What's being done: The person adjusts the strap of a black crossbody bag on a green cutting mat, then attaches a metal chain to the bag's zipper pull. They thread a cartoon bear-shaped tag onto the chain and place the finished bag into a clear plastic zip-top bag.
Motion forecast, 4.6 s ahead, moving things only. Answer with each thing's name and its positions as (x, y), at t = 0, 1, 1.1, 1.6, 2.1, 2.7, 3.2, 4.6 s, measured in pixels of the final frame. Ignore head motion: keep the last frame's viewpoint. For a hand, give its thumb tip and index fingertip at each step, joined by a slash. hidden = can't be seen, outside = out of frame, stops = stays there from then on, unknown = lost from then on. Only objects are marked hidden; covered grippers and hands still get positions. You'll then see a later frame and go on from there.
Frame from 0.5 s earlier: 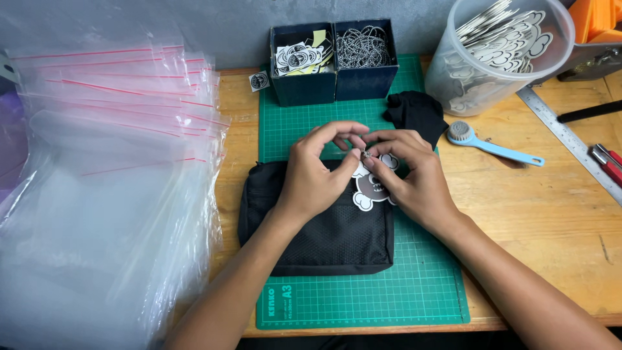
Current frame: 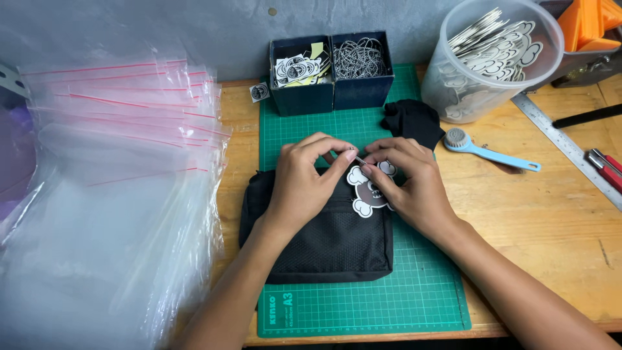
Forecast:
black crossbody bag: (319, 226) (333, 216) (331, 214) (345, 215) (355, 213) (340, 223) (346, 218) (346, 218)
cartoon bear-shaped tag: (372, 191) (357, 190) (386, 206) stops
clear plastic zip-top bag: hidden hidden hidden hidden hidden hidden (86, 264) (246, 132)
left hand: (353, 154)/(357, 151) (332, 166)/(323, 160) (330, 160)/(322, 160) (342, 152)/(341, 152) (333, 145)/(332, 159) (299, 167)/(295, 162) (144, 226)/(131, 215) (328, 172)/(321, 152)
right hand: (364, 167)/(366, 165) (376, 198)/(391, 182) (380, 164)/(383, 133) (363, 167)/(353, 151) (376, 160)/(365, 139) (350, 158)/(343, 142) (192, 197)/(191, 194) (320, 148)/(323, 152)

